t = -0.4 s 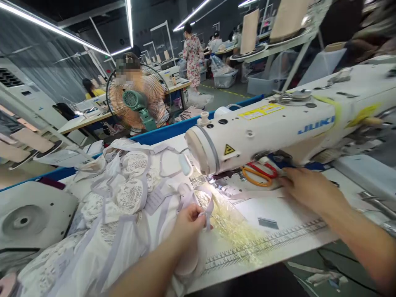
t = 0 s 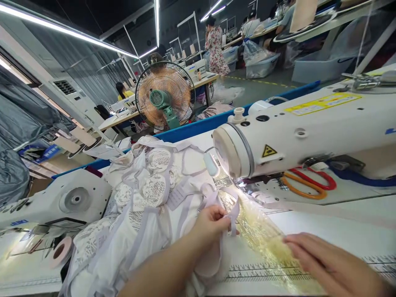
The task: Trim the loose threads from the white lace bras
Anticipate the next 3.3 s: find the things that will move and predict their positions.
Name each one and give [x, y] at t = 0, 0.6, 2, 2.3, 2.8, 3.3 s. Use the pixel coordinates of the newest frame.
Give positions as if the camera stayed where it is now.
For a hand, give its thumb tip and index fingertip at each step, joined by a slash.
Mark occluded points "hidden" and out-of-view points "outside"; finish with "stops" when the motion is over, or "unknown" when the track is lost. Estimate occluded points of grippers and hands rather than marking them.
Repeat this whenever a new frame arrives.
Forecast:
wooden-handled awl: hidden [252, 236] [254, 233] [250, 237] [248, 227] [256, 224]
left hand: [239, 220]/[228, 220] [240, 221]/[229, 221] [241, 223]/[230, 225] [239, 222]/[230, 223] [236, 230]/[232, 228] [239, 230]/[233, 229]
right hand: [298, 246]/[285, 240] [256, 246]/[241, 236] [260, 244]/[245, 228] [258, 251]/[243, 237] [243, 228]/[244, 238] [251, 227]/[257, 237]

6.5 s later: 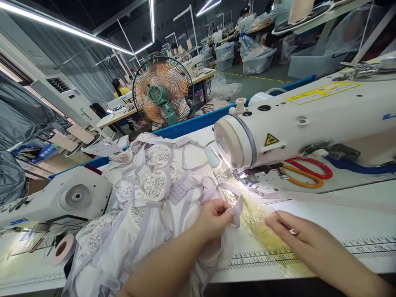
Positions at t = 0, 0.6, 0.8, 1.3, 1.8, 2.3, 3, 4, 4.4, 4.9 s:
wooden-handled awl: [288, 229] [252, 210] [251, 228] [250, 226] [250, 226] [265, 225] [250, 216] [268, 220] [259, 224] [252, 224]
left hand: [238, 213]/[231, 215] [238, 214]/[232, 216] [237, 214]/[231, 215] [239, 214]/[232, 216] [239, 215]/[232, 217] [237, 216]/[232, 218] [239, 215]/[232, 219] [236, 215]/[231, 217] [239, 216]/[232, 218] [243, 225]/[239, 228]
right hand: [268, 218]/[283, 237] [251, 210]/[249, 218] [254, 233]/[265, 249] [252, 232]/[267, 250] [254, 233]/[266, 248] [264, 232]/[258, 239] [250, 221]/[252, 231] [250, 215]/[249, 230] [244, 224]/[252, 234] [235, 223]/[249, 241]

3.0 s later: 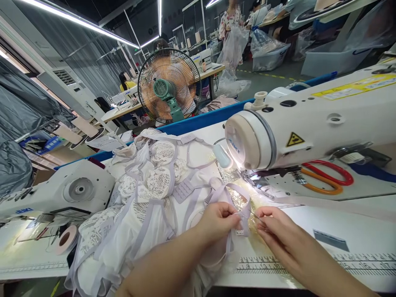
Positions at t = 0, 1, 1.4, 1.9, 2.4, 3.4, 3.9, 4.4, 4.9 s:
wooden-handled awl: [259, 220] [281, 226] [268, 228] [262, 229] [296, 234] [260, 235] [258, 234] [257, 230] [256, 225]
left hand: [247, 218]/[238, 221] [244, 218]/[238, 219] [247, 219]/[238, 221] [250, 229]/[246, 231] [249, 222]/[242, 223] [245, 226]/[244, 228] [243, 227]/[244, 230] [243, 224]/[241, 228] [247, 227]/[246, 231]
right hand: [259, 226]/[261, 235] [261, 219]/[257, 235] [251, 228]/[259, 238] [243, 227]/[257, 246] [282, 231]/[285, 231] [266, 245]/[272, 260] [266, 244]/[260, 250] unknown

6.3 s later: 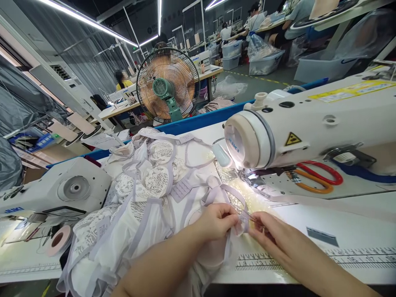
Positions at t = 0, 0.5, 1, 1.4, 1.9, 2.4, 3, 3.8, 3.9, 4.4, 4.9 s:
white lace bra with lilac straps: [216, 233] [216, 233] [216, 233] [216, 233] [216, 233] [217, 235] [217, 235] [205, 222] [205, 223] [210, 228] [210, 232]
wooden-handled awl: [259, 225] [256, 232] [254, 230] [265, 230] [285, 212] [285, 212] [280, 220] [266, 219] [272, 224] [291, 239] [289, 247]
left hand: [241, 220]/[238, 224] [241, 219]/[237, 223] [242, 220]/[237, 223] [240, 219]/[237, 222] [239, 220]/[237, 223] [243, 223]/[239, 226] [243, 222]/[241, 228] [243, 235]/[247, 240] [247, 240]/[249, 245] [261, 247]/[259, 246] [252, 241]/[252, 234]
right hand: [255, 224]/[258, 233] [260, 238]/[272, 255] [258, 235]/[268, 254] [259, 231]/[261, 244] [276, 212]/[262, 215] [266, 209]/[270, 222] [262, 218]/[270, 231] [255, 216]/[259, 229] [259, 220]/[259, 230] [272, 232]/[265, 236] [271, 240]/[260, 237]

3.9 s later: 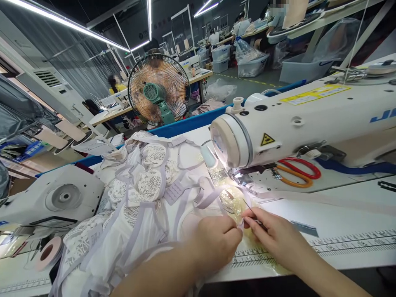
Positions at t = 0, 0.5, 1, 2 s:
white lace bra with lilac straps: [197, 224] [201, 229] [201, 233] [207, 238]
wooden-handled awl: [257, 220] [274, 234] [273, 241] [290, 222]
left hand: [236, 237]/[238, 243] [248, 243]/[246, 243] [240, 239]/[241, 232] [235, 232]/[232, 229]
right hand: [246, 217]/[246, 227] [257, 228]/[252, 232] [257, 236]/[247, 233] [275, 221]/[270, 224]

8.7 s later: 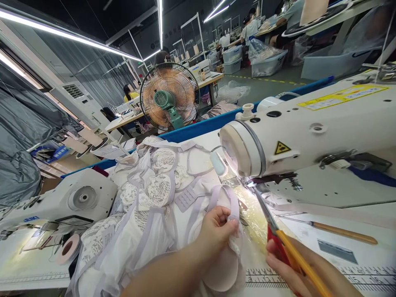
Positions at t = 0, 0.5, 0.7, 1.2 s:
white lace bra with lilac straps: [218, 246] [219, 250] [220, 252] [221, 255]
red and orange handled scissors: [277, 235] [258, 222] stops
left hand: [244, 222]/[235, 220] [246, 226]/[239, 225] [239, 228]/[238, 223] [240, 231]/[245, 232]
right hand: [260, 251]/[265, 246] [245, 233]/[247, 224] [245, 230]/[248, 225] [244, 229]/[246, 225]

